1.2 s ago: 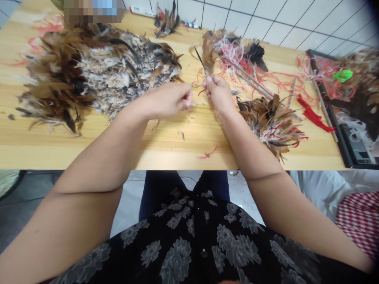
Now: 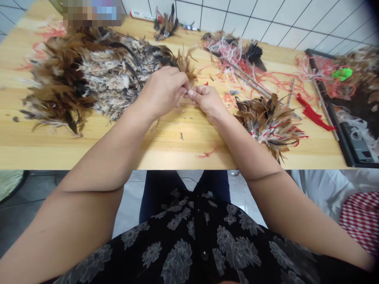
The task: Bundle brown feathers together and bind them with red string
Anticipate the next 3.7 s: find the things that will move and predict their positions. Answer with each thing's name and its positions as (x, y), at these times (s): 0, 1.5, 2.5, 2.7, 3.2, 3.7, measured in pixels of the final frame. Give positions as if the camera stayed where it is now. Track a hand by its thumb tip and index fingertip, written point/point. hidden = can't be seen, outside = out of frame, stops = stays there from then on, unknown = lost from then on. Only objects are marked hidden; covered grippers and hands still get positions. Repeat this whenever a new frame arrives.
small bundle of brown feathers: (186, 68) (216, 46) hidden hidden (221, 65) (220, 69)
piece of red string: hidden hidden (203, 87) (204, 82) (208, 80) (209, 84)
left hand: (184, 91)/(189, 94) (190, 87)/(188, 90) (192, 86)/(193, 86) (197, 80)/(196, 82) (205, 71)/(199, 76) (204, 86)/(202, 88)
right hand: (183, 89)/(185, 97) (201, 66)/(205, 80) unknown

